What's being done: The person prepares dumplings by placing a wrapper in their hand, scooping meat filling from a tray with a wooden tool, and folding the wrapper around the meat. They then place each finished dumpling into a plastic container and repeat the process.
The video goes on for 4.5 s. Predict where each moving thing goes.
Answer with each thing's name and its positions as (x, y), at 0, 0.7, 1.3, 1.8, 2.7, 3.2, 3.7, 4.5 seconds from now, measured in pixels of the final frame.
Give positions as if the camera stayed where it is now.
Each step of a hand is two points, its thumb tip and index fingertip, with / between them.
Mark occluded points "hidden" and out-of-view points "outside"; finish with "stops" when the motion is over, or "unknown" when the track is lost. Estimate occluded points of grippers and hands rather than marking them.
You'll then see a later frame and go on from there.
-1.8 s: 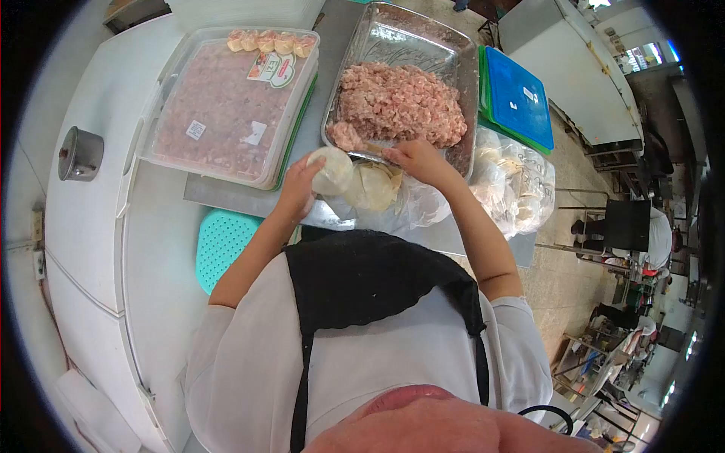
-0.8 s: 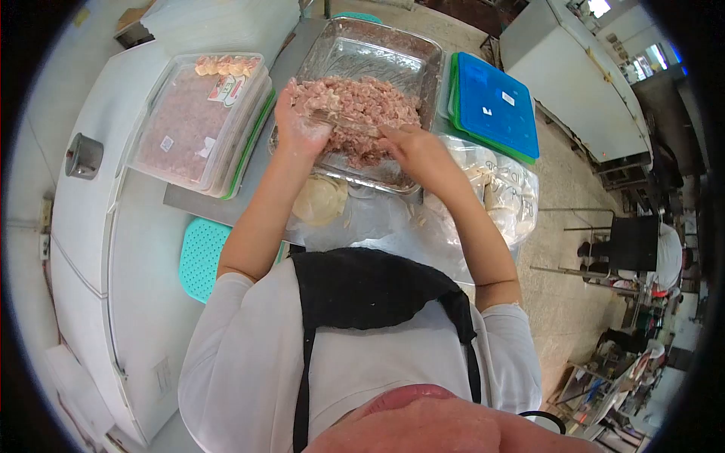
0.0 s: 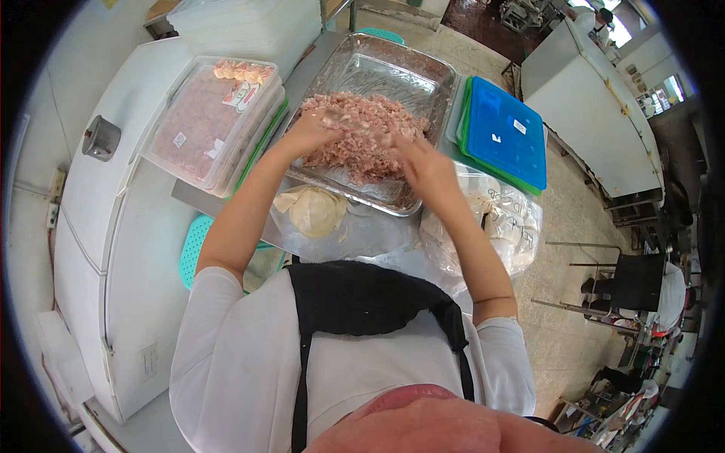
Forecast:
wooden spatula: (368, 134) (345, 143) (256, 128) (328, 154) (363, 191) (383, 175) (344, 182) (321, 143)
round dumpling wrapper: (326, 120) (307, 131) (226, 101) (209, 68) stops
round dumpling wrapper: hidden hidden hidden hidden (302, 208) (312, 213) (274, 174) (271, 159)
left hand: (347, 133)/(343, 121) (313, 151)/(318, 120) (224, 123)/(234, 94) (209, 72)/(205, 47) (298, 193)/(305, 184) (301, 198)/(305, 199) (256, 152)/(277, 143) (259, 134)/(281, 133)
right hand: (397, 156)/(394, 139) (374, 165)/(376, 147) (271, 147)/(284, 128) (331, 185)/(341, 179) (387, 199)/(393, 200) (404, 178)/(408, 179) (365, 189)/(373, 191) (331, 151)/(336, 171)

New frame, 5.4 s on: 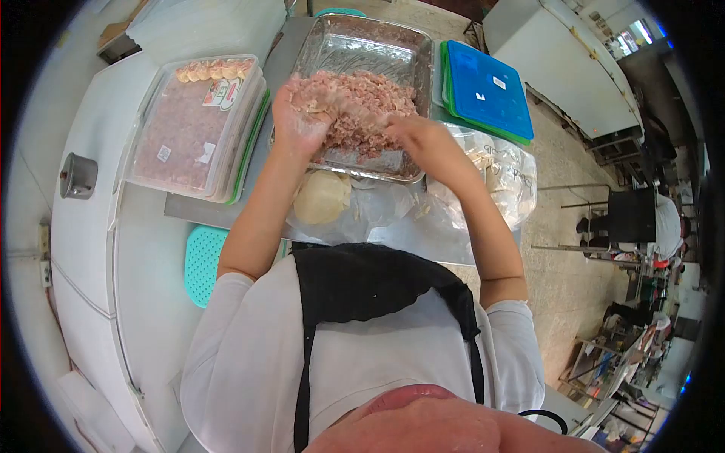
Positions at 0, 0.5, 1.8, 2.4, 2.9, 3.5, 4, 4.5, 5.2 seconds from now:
wooden spatula: (365, 119) (366, 129) (302, 118) (316, 135) (336, 148) (370, 167) (399, 142) (380, 167) (329, 120)
round dumpling wrapper: (314, 111) (339, 121) (248, 115) (170, 84) (177, 73) stops
round dumpling wrapper: hidden hidden hidden hidden hidden (313, 192) (327, 193) (296, 169) (282, 128)
left hand: (288, 70)/(319, 71) (351, 134)/(362, 114) (266, 139)/(272, 105) (177, 93)/(177, 77) (181, 68)/(172, 47) (291, 170)/(304, 148) (324, 198)/(322, 189) (281, 163)/(290, 157) (259, 102)/(290, 100)
right hand: (394, 131)/(392, 119) (398, 141)/(389, 136) (336, 133)/(339, 114) (331, 165)/(341, 152) (350, 177)/(356, 163) (401, 169)/(404, 172) (425, 148)/(426, 149) (404, 171)/(407, 175) (337, 128)/(334, 127)

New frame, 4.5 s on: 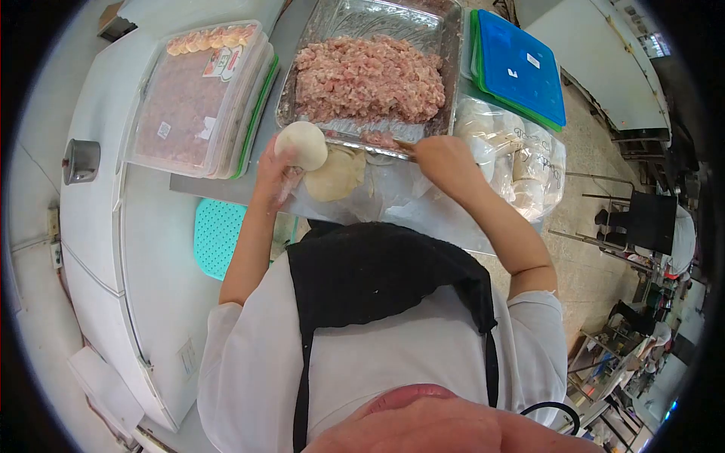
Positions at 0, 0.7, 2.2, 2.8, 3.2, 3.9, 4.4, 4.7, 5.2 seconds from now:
wooden spatula: (398, 144) (340, 91) (388, 94) (401, 85) (315, 93) (333, 100) (347, 114) (355, 120) (371, 76)
round dumpling wrapper: (301, 146) (288, 101) (351, 91) (329, 84) (277, 85) (158, 62) (164, 50) stops
left hand: (286, 139)/(297, 131) (258, 73)/(295, 69) (363, 106)/(361, 86) (357, 94)/(354, 56) (297, 102)/(300, 67) (166, 70)/(164, 55) (165, 47)/(157, 27) (159, 49)/(150, 38) (331, 157)/(350, 126)
right hand: (425, 151)/(428, 155) (350, 101)/(346, 99) (420, 104)/(408, 89) (437, 110)/(426, 90) (380, 110)/(381, 86) (343, 131)/(354, 111) (348, 155)/(357, 138) (361, 159)/(370, 143) (399, 91)/(396, 80)

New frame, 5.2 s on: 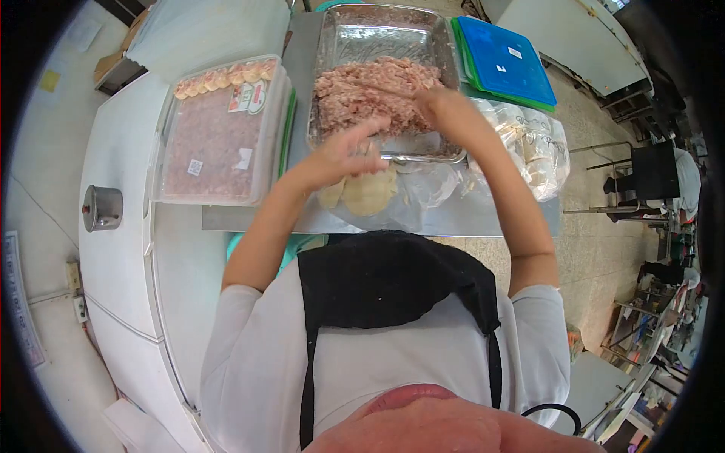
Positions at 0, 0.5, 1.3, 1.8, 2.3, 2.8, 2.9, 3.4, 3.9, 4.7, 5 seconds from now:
wooden spatula: (394, 92) (421, 127) (394, 148) (370, 115) (381, 140) (388, 106) (391, 108) (418, 103) (414, 97) (426, 79) (377, 108)
round dumpling wrapper: (368, 191) (376, 184) (317, 156) (340, 112) (310, 123) (351, 111) (352, 110) (386, 99) (361, 96) (358, 99) (316, 107)
left hand: (381, 162)/(389, 135) (380, 196)/(375, 186) (304, 146)/(306, 138) (297, 102)/(334, 92) (274, 110)/(306, 98) (304, 85)/(346, 78) (312, 77)/(353, 75) (408, 116)/(408, 90) (375, 103)/(356, 85) (378, 116)/(368, 95) (337, 122)/(329, 85)
right hand: (421, 100)/(415, 92) (446, 124)/(447, 125) (416, 145)/(421, 148) (397, 124)/(393, 114) (403, 139)/(405, 144) (422, 122)/(417, 110) (429, 118)/(425, 108) (457, 112)/(445, 106) (445, 102)/(437, 94) (474, 92)/(465, 83) (423, 122)/(416, 106)

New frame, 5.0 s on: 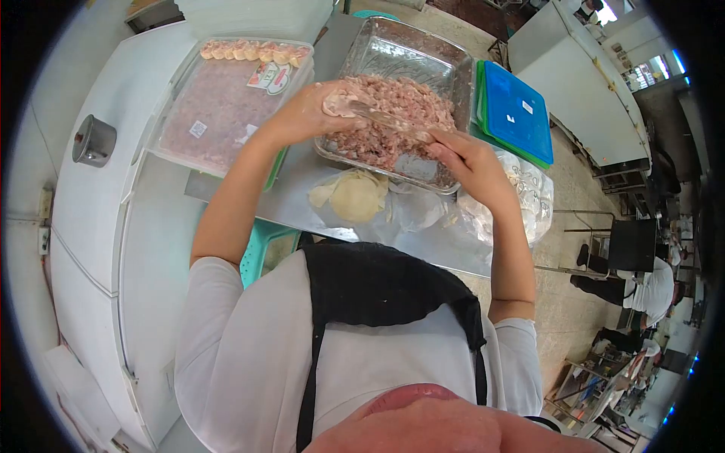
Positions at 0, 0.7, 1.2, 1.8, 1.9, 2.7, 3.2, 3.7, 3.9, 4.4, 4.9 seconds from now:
wooden spatula: (397, 123) (425, 159) (416, 147) (385, 163) (404, 162) (391, 111) (395, 109) (427, 121) (428, 142) (440, 132) (436, 138)
round dumpling wrapper: (340, 105) (289, 65) stops
round dumpling wrapper: hidden hidden (356, 195) (369, 194) (365, 195) (381, 98) (354, 100) (385, 107) (399, 127) (390, 118) (399, 126)
left hand: (357, 125)/(358, 88) (290, 71)/(286, 27) (280, 64)/(284, 26) (371, 205)/(367, 195) (364, 206)/(361, 196) (343, 70)/(369, 70) (332, 57)/(369, 70) (410, 119)/(418, 78) (412, 140)/(423, 118) (410, 137)/(404, 114) (410, 140)/(407, 123)
right hand: (435, 147)/(431, 132) (434, 190)/(430, 183) (440, 153)/(450, 163) (408, 171)/(412, 173) (425, 162)/(429, 168) (406, 130)/(399, 133) (428, 137)/(432, 126) (459, 150)/(448, 145) (451, 160)/(439, 149) (458, 144)/(454, 131) (462, 155)/(456, 144)

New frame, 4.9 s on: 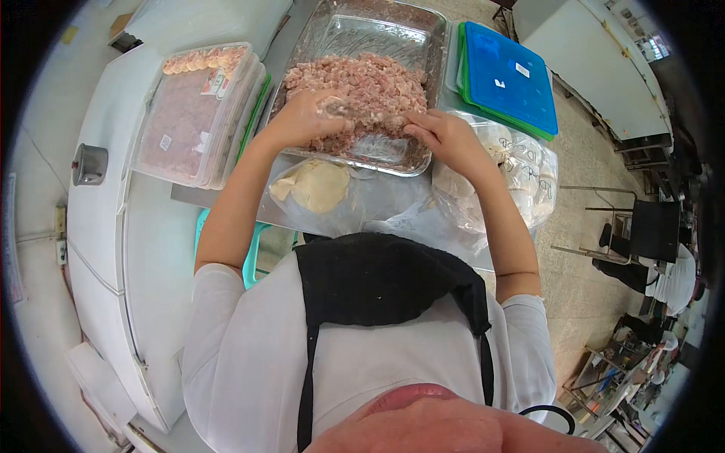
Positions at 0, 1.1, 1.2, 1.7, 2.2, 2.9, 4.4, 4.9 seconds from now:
wooden spatula: (374, 117) (237, 102) (219, 119) (324, 124) (381, 126) (366, 145) (323, 81) (354, 112)
round dumpling wrapper: (333, 110) (223, 107) (204, 109) (200, 75) (221, 71) stops
round dumpling wrapper: hidden hidden hidden hidden (314, 185) (330, 189) (298, 99) (308, 103)
left hand: (344, 123)/(340, 105) (223, 125)/(233, 89) (205, 131)/(223, 95) (199, 84)/(199, 58) (220, 76)/(219, 40) (334, 196)/(333, 182) (258, 74)/(301, 67) (260, 75)/(309, 71)
right hand: (408, 133)/(403, 120) (259, 123)/(274, 104) (241, 136)/(251, 112) (333, 160)/(342, 147) (398, 130)/(410, 139) (399, 141)/(405, 145) (338, 109)/(345, 98) (390, 128)/(393, 116)

